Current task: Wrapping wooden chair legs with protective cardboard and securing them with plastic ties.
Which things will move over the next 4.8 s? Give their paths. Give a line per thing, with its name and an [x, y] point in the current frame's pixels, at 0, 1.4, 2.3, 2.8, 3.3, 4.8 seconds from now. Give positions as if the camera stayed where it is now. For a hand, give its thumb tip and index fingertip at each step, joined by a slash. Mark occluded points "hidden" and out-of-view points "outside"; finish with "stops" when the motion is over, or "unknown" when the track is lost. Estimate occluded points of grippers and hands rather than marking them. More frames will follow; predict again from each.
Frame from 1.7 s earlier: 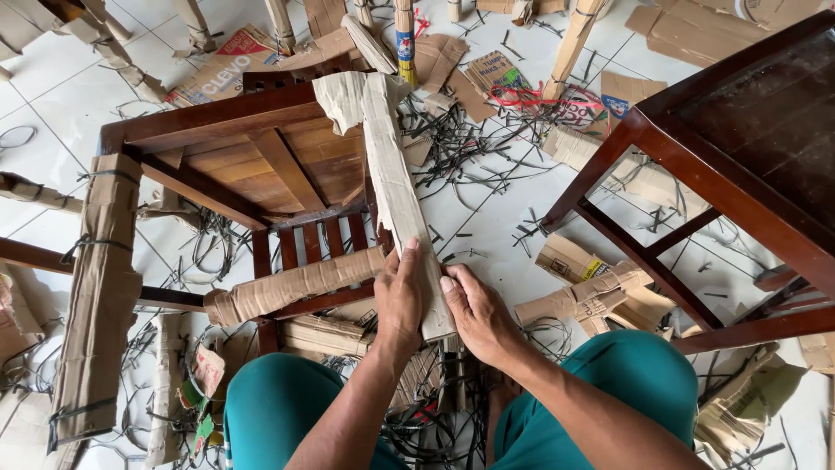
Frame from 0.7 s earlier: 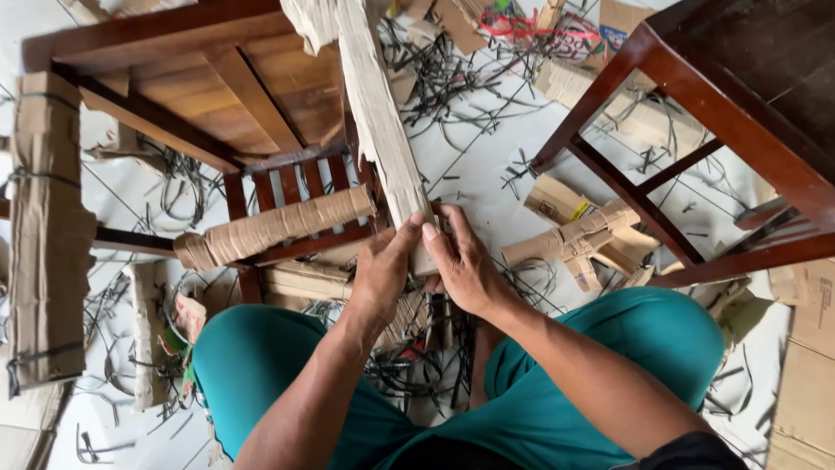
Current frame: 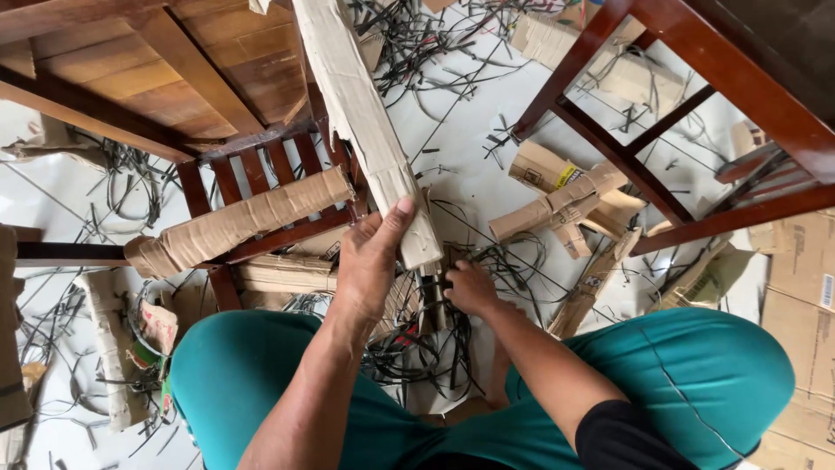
black plastic tie strap: [446, 278] [570, 121] [698, 169] [753, 153] outside hidden
red cutter: [407, 336] hidden [450, 214] [482, 215] [537, 215] hidden
pale cardboard leg sleeve: [355, 104] [353, 107] [352, 99] [349, 96] [352, 92] [357, 87]
narrow folded cardboard strip: [433, 303] [447, 243] [494, 236] [491, 212] stops
left hand: [417, 201]/[425, 234] [409, 212]/[405, 184] [406, 214]/[405, 207] [403, 212]/[403, 210] [419, 212]/[349, 193] unknown
right hand: [446, 286]/[447, 278] [687, 72]/[675, 103] outside unknown

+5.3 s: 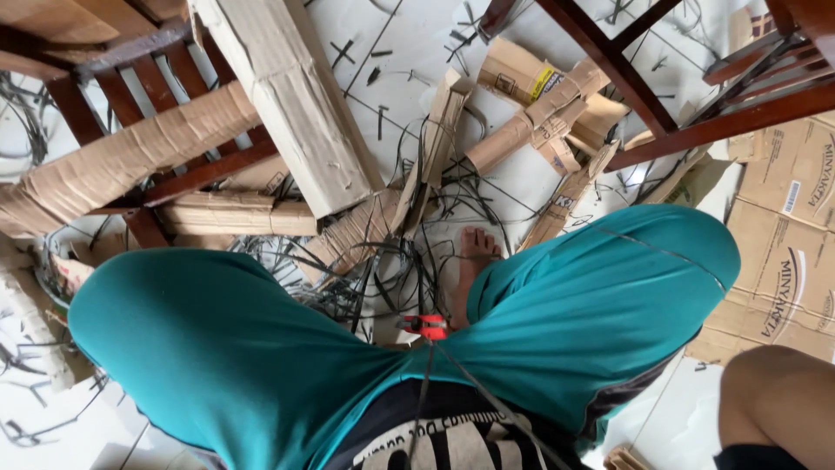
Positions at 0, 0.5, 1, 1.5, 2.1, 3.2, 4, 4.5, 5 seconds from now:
black plastic tie strap: hidden [506, 433] [362, 165] [377, 9] [347, 104] [272, 67] [291, 82] [294, 85] [302, 89]

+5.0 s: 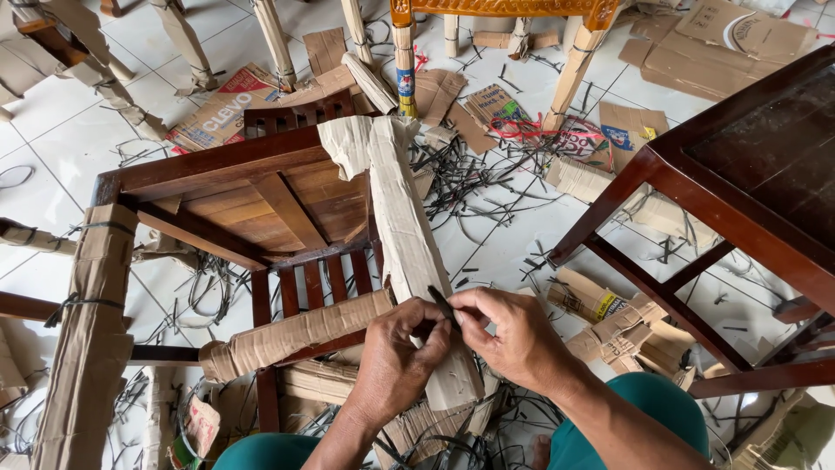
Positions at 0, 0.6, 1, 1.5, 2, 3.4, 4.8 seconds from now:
black plastic tie strap: [442, 303] [451, 312] [446, 307] [448, 317] [441, 317] [451, 311] [461, 335]
left hand: [444, 327]/[448, 331] [445, 333]/[448, 337] [448, 321]/[441, 332] [455, 331]/[444, 343] [444, 330]/[436, 347] [454, 331]/[449, 337] [222, 369]/[220, 381]
right hand: [461, 315]/[454, 307] [464, 316]/[463, 317] [464, 328]/[457, 312] [464, 341]/[469, 330] [461, 327]/[456, 320] [467, 332]/[463, 328] [666, 304]/[664, 292]

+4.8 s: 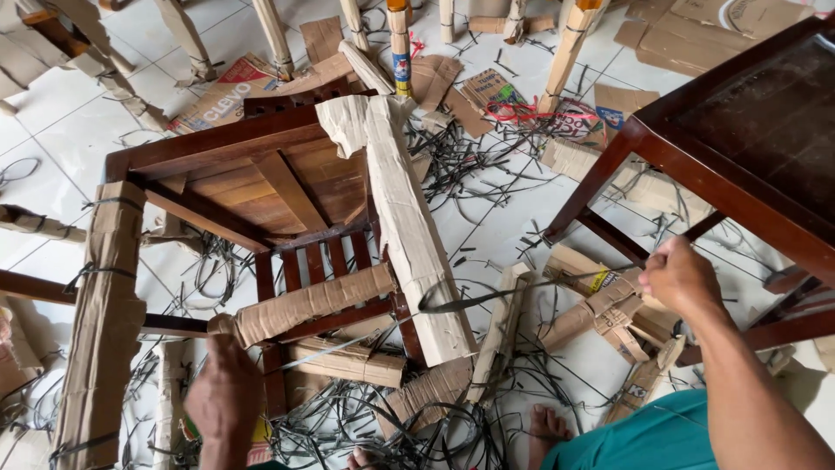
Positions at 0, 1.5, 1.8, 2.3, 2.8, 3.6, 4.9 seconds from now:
black plastic tie strap: [457, 305] [485, 312] [494, 331] [396, 329] [401, 307] [407, 313] [441, 294]
left hand: [229, 341]/[228, 353] [306, 308]/[310, 314] [341, 352]/[348, 352] [394, 348]/[396, 345] [408, 322]/[413, 329] [418, 316]/[414, 318] [454, 314]/[457, 320]
right hand: [654, 272]/[652, 261] [643, 282]/[639, 286] [639, 303]/[641, 304] [449, 380]/[471, 366] [478, 313]/[470, 322] [448, 329]/[450, 344] [458, 292]/[453, 280]

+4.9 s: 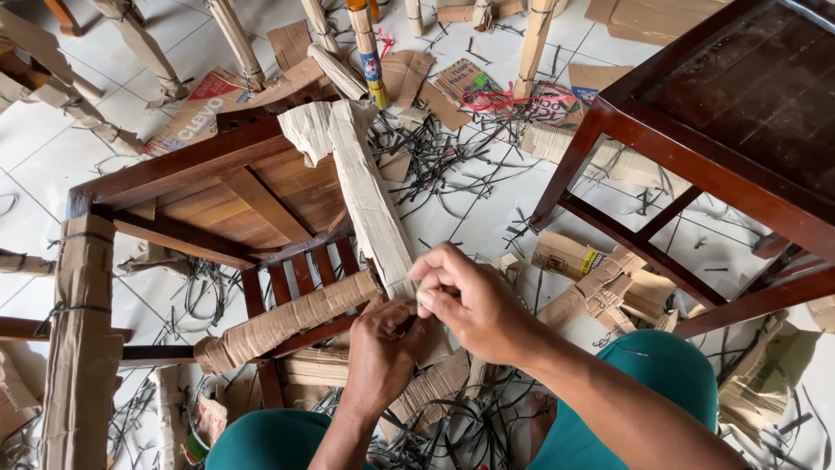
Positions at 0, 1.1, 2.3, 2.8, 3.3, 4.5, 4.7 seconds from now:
black plastic tie strap: [411, 299] [423, 311] [423, 311] [392, 349] [387, 339] [413, 302] [410, 311]
left hand: [428, 317]/[431, 323] [416, 321]/[413, 330] [420, 324]/[413, 325] [398, 328]/[397, 340] [387, 328]/[385, 334] [402, 313]/[416, 302] [415, 310]/[425, 319]
right hand: [425, 296]/[419, 284] [443, 301]/[428, 302] [465, 302]/[447, 313] [422, 320]/[432, 340] [411, 313]/[407, 332] [426, 289]/[427, 304] [426, 291]/[435, 296]

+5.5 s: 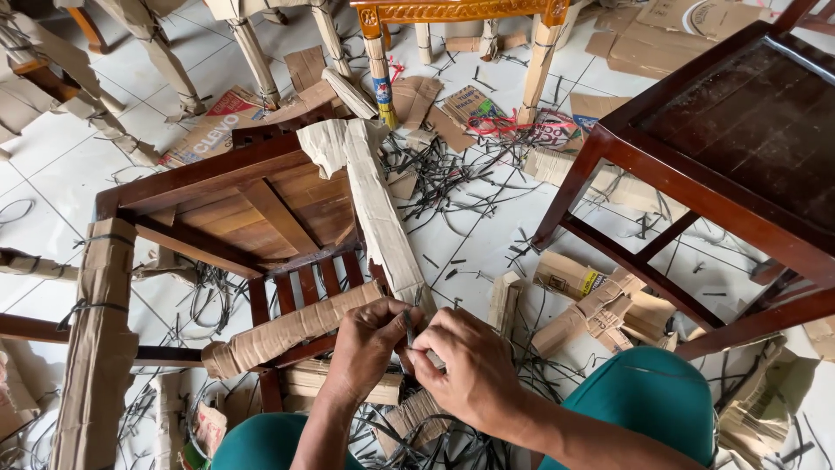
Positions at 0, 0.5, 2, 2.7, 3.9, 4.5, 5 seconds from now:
black plastic tie strap: [410, 329] [412, 324] [413, 307] [424, 316] [415, 324] stops
left hand: [413, 315]/[423, 315] [414, 315]/[423, 323] [415, 314]/[426, 317] [413, 324]/[423, 327] [411, 331]/[410, 328] [412, 338]/[409, 320] [418, 332]/[416, 326]
right hand: [417, 353]/[427, 353] [410, 353]/[427, 320] [420, 329]/[424, 321] [431, 322]/[435, 326] [421, 323]/[423, 333] [423, 316]/[427, 333] [419, 321]/[428, 333]

